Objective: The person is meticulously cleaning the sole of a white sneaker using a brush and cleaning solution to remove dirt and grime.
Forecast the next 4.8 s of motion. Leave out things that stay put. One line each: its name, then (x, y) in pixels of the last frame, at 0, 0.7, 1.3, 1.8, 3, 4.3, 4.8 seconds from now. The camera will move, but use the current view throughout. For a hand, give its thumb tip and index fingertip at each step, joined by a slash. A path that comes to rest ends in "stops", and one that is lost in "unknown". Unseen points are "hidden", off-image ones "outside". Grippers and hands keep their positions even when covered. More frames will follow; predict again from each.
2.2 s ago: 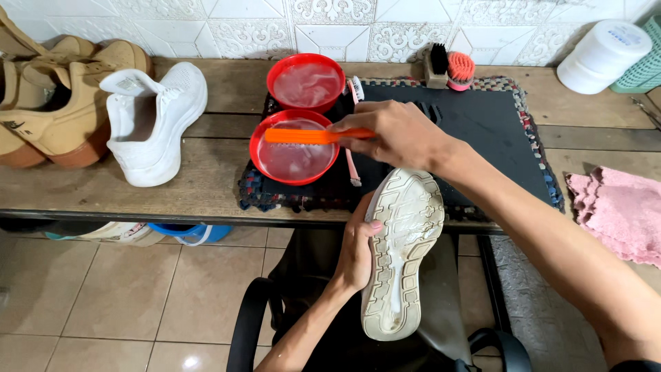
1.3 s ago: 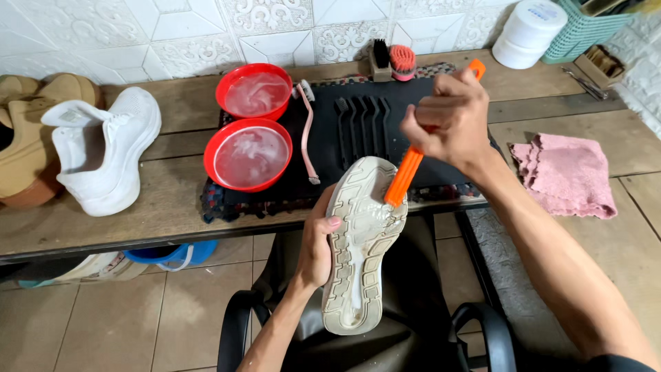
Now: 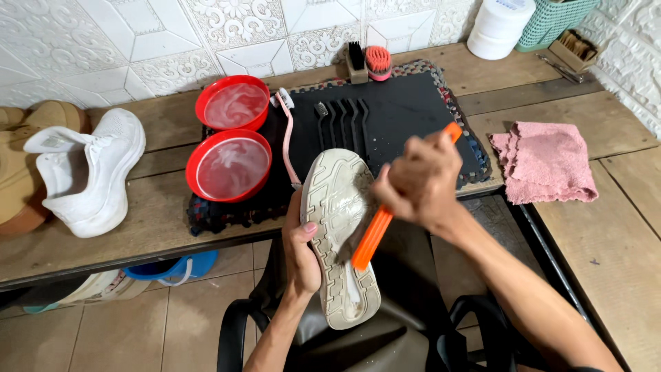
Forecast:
white sneaker with dirty beige sole: (340, 238) (345, 245) (350, 255) (341, 257) (348, 249) (351, 252) (345, 242)
orange long-handled brush: (403, 196) (424, 175) (421, 162) (409, 193) (422, 161) (384, 193) (405, 166)
left hand: (321, 212)/(316, 174) (319, 225)/(328, 182) (325, 239)/(340, 195) (314, 247)/(334, 206) (325, 234)/(339, 190) (330, 225)/(345, 188) (318, 221)/(325, 183)
right hand: (386, 164)/(405, 198) (409, 144)/(430, 178) (405, 134)/(428, 162) (394, 165)/(415, 192) (410, 134)/(432, 162) (360, 165)/(389, 193) (392, 140)/(410, 168)

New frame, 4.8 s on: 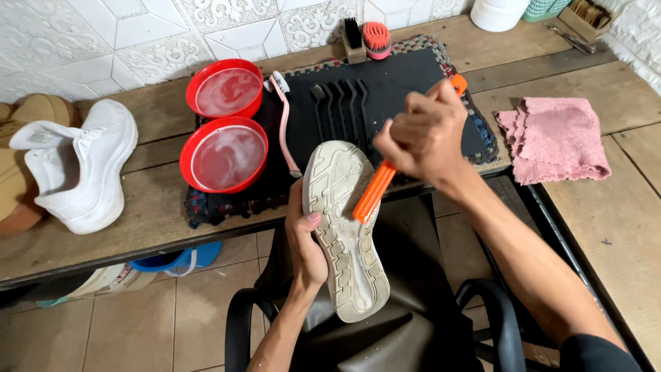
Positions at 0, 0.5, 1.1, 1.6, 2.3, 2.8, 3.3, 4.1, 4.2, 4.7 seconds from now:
white sneaker with dirty beige sole: (345, 230) (346, 233) (340, 230) (339, 229) (341, 231) (345, 241) (350, 246) (352, 241) (354, 240) (338, 233)
orange long-handled brush: (406, 149) (393, 161) (399, 142) (394, 179) (424, 150) (427, 142) (402, 171) (381, 184) (389, 153) (439, 75)
left hand: (316, 210)/(323, 170) (327, 209)/(332, 170) (315, 207)/(321, 168) (314, 214)/(319, 174) (308, 216)/(318, 170) (316, 227)/(329, 181) (320, 232)/(339, 193) (325, 221)/(341, 183) (327, 219)/(343, 184) (306, 208)/(316, 171)
right hand: (391, 121)/(411, 151) (378, 133)/(400, 160) (386, 116)/(405, 147) (377, 148)/(399, 181) (415, 119)/(433, 151) (415, 115)/(436, 146) (389, 142)/(407, 170) (358, 156)/(385, 184) (370, 129)/(394, 154) (439, 68)/(446, 84)

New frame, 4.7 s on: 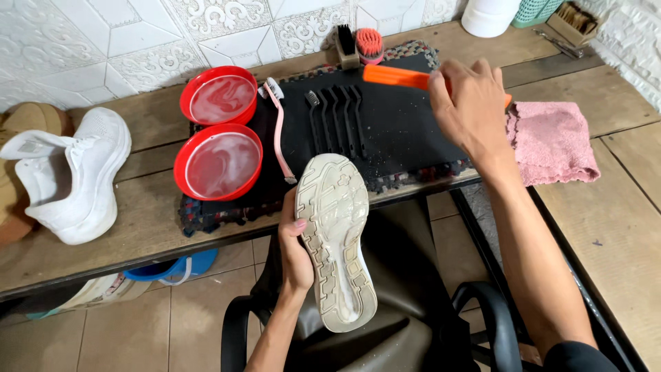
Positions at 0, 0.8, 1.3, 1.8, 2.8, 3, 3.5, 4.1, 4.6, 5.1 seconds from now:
white sneaker with dirty beige sole: (336, 241) (356, 237) (357, 238) (363, 240) (370, 252) (371, 254) (351, 226) (354, 231) (345, 229) (338, 234)
orange long-handled brush: (434, 83) (462, 113) stops
pink cloth: (548, 143) (552, 132) (549, 136) (549, 146) (408, 174) (408, 195) (475, 215) (373, 201) (481, 163) (358, 207)
left hand: (302, 216)/(313, 179) (330, 213)/(342, 171) (332, 217)/(343, 173) (338, 215)/(351, 173) (348, 226)/(357, 188) (349, 228)/(357, 185) (323, 207)/(333, 161) (334, 201)/(341, 188) (319, 217)/(327, 168) (280, 231)/(294, 185)
right hand: (434, 76)/(440, 92) (512, 139)/(530, 130) (542, 143)/(545, 138) (573, 148)/(588, 139) (402, 220)/(386, 190) (405, 253)/(410, 252) (510, 200)/(501, 210) (373, 261)/(346, 224) (491, 147)/(482, 184) (364, 264)/(329, 238)

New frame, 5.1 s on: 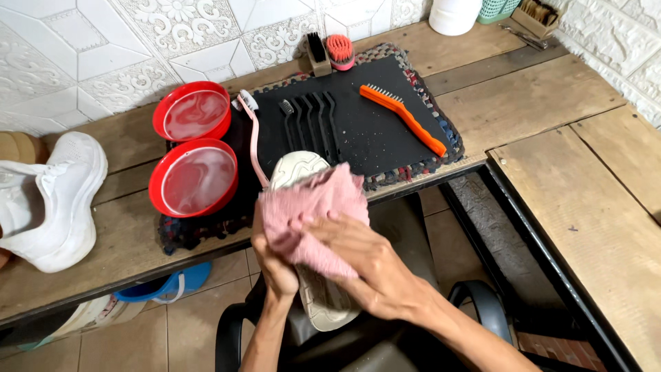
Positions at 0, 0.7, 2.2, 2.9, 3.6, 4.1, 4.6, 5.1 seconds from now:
pink cloth: (315, 217) (326, 188) (373, 136) (391, 127) (409, 169) (303, 234) (363, 115) (322, 221)
left hand: (254, 244)/(269, 197) (292, 232)/(290, 182) (288, 235)/(282, 179) (278, 244)/(280, 188) (276, 229)/(277, 179) (269, 224)/(272, 195) (285, 242)/(289, 186) (278, 235)/(283, 195)
right hand: (331, 272)/(301, 248) (325, 238)/(307, 205) (368, 194)/(358, 161) (404, 148)/(396, 182) (424, 139)/(435, 192) (322, 282)/(337, 288) (376, 153)/(359, 149) (345, 266)/(313, 247)

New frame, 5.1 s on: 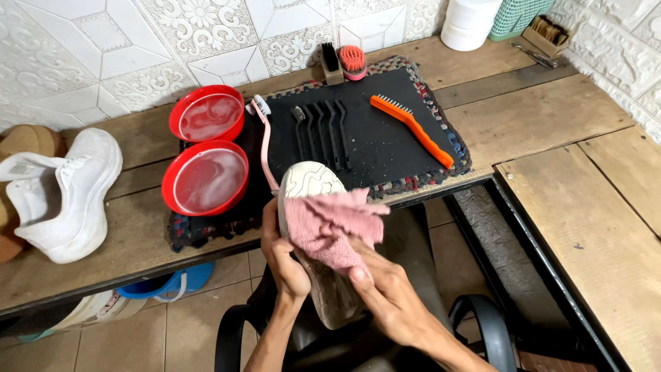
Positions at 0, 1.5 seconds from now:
pink cloth: (333, 226) (528, 143)
right hand: (355, 271)/(323, 250) (426, 147)/(437, 133)

